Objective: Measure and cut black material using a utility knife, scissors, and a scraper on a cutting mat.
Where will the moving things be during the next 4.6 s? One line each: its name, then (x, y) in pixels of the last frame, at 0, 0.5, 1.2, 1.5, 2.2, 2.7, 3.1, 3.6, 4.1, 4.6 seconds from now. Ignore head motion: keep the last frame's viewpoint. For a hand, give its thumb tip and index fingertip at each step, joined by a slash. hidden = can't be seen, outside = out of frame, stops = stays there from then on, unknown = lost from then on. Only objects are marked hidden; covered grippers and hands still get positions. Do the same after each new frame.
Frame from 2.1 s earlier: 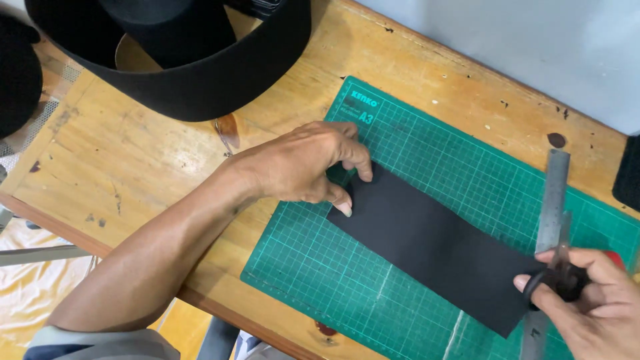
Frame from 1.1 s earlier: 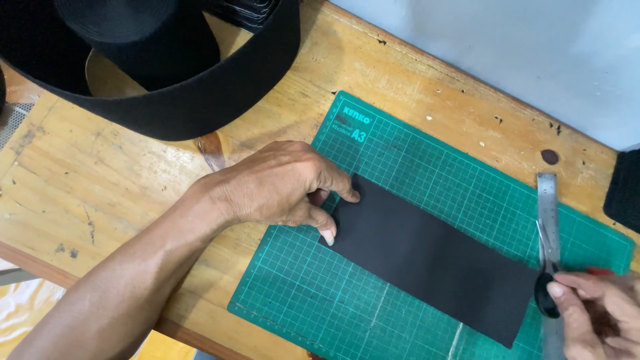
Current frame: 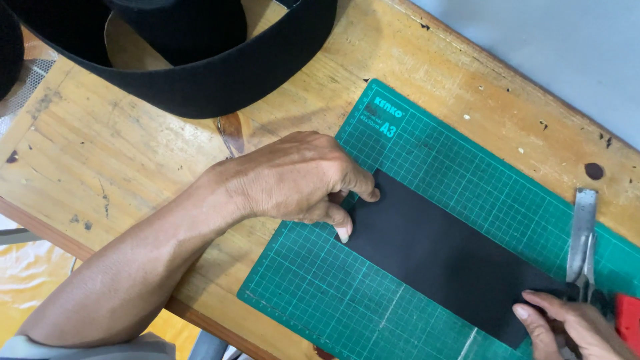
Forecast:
black rectangular strip: (455, 260) (450, 256) (442, 255) (446, 256) (454, 263) (444, 260) (445, 259) (451, 260) (442, 257) (443, 254)
left hand: (345, 240)/(379, 196) (343, 232)/(376, 197) (346, 240)/(376, 203) (346, 240)/(377, 203) (353, 240)/(378, 200) (347, 232)/(369, 200) (345, 232)/(359, 200) (348, 233)/(347, 202) stops
right hand: (520, 310)/(526, 287) (522, 297)/(526, 294) (523, 308)/(527, 294) (525, 308)/(531, 295) (529, 325)/(533, 292) (508, 322)/(509, 290) (515, 324)/(515, 287) (531, 332)/(528, 289) (532, 336)/(522, 293) (519, 320)/(525, 289)

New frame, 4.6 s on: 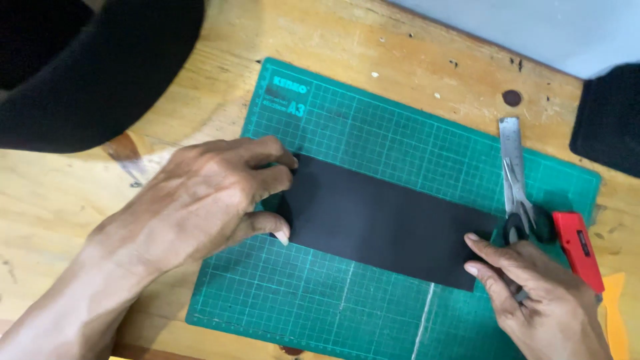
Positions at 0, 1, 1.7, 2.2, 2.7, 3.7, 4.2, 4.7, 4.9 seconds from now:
black rectangular strip: (385, 222) (352, 230) (395, 227) (383, 221) (400, 228) (410, 237) (410, 232) (419, 233) (419, 233)
left hand: (285, 238)/(274, 195) (283, 229)/(305, 172) (282, 227)/(305, 173) (284, 223)/(302, 170) (288, 221)/(302, 173) (290, 223)/(303, 173) (287, 225)/(303, 173) (280, 223)/(301, 172) (288, 220)/(300, 169)

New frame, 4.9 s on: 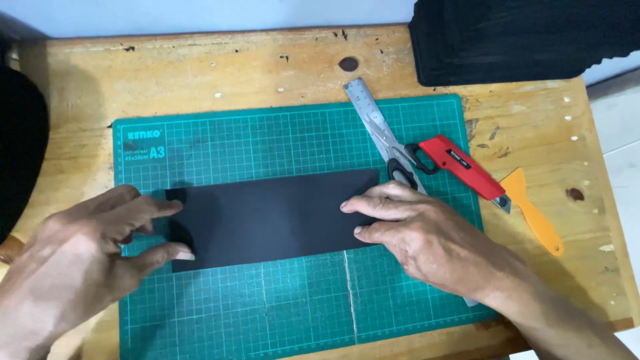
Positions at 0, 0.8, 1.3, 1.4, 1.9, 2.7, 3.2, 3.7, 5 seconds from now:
black rectangular strip: (275, 219) (253, 219) stops
steel ruler: (405, 179) (405, 179) (405, 179) (405, 179) (416, 191) (429, 204) (442, 224) (378, 227) (370, 225)
left hand: (182, 254)/(179, 204) (366, 235)/(376, 189) (365, 240)/(372, 194) (364, 241)/(372, 195) (360, 241)/(369, 194) (361, 244)/(372, 194) (364, 244)/(373, 196) (356, 229)/(357, 192) (373, 241)/(369, 189)
right hand: (370, 240)/(356, 236) (435, 246)/(449, 236) (439, 257)/(456, 230) (437, 255)/(456, 229) (443, 254)/(443, 235) (476, 271)/(478, 245) (480, 287)/(468, 250) (382, 309)/(389, 282) (371, 350)/(385, 305)

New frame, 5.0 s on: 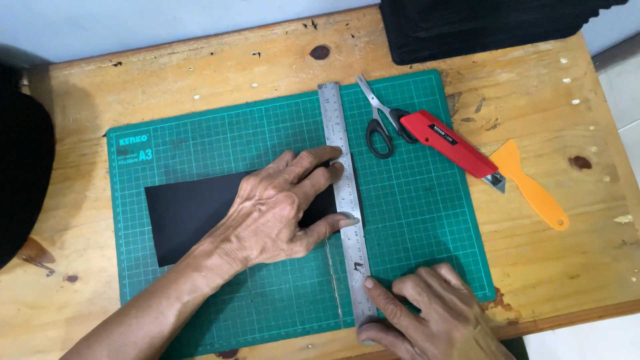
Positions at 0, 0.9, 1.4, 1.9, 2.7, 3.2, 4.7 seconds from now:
steel ruler: (348, 205) (355, 206) (355, 205) (355, 206) (360, 209) (360, 208) (364, 213)
right hand: (354, 329)/(365, 284) (360, 326)/(366, 287) (360, 325)/(367, 287) (366, 337)/(367, 281) (370, 335)/(370, 278) (368, 335)/(371, 280) (364, 356)/(379, 304)

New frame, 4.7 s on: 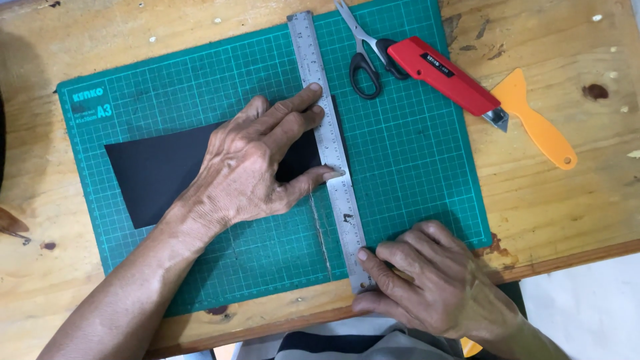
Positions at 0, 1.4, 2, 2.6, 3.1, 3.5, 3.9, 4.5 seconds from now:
left hand: (333, 175)/(320, 110) (331, 175)/(319, 111) (331, 176)/(318, 110) (332, 177)/(320, 112) (331, 177)/(319, 111) (329, 176)/(320, 110) (340, 194)/(321, 112) (347, 202)/(327, 109)
right hand: (347, 308)/(361, 256) (346, 302)/(360, 267) (345, 301)/(360, 266) (346, 301)/(362, 267) (345, 300)/(361, 266) (345, 300)/(362, 267) (346, 302)/(361, 267) (409, 207)/(414, 186)

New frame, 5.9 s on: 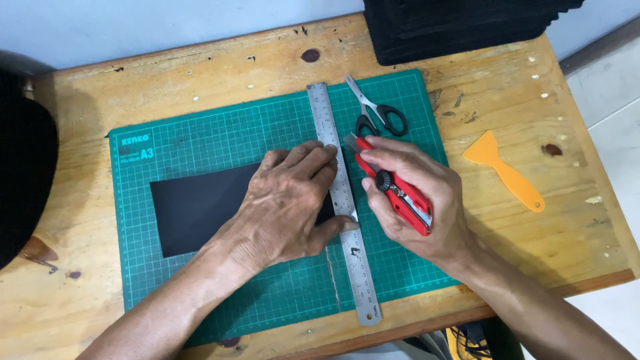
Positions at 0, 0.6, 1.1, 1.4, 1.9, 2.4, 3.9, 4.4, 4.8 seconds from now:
red utility knife: (394, 189) (375, 201) (370, 205) (372, 215) (379, 249) (387, 287) (365, 202) (378, 248) (389, 289)
left hand: (351, 227)/(336, 163) (348, 226)/(338, 165) (346, 225)/(335, 168) (345, 224)/(331, 170) (349, 225)/(328, 176) (348, 225)/(329, 171) (348, 226)/(329, 173) (346, 224)/(326, 178) (349, 225)/(330, 170)
right hand: (365, 180)/(365, 154) (351, 196)/(346, 169) (350, 202)/(343, 172) (352, 213)/(346, 181) (359, 241)/(353, 213) (371, 278)/(361, 247) (345, 197)/(338, 168) (358, 241)/(349, 211) (375, 283)/(360, 248)

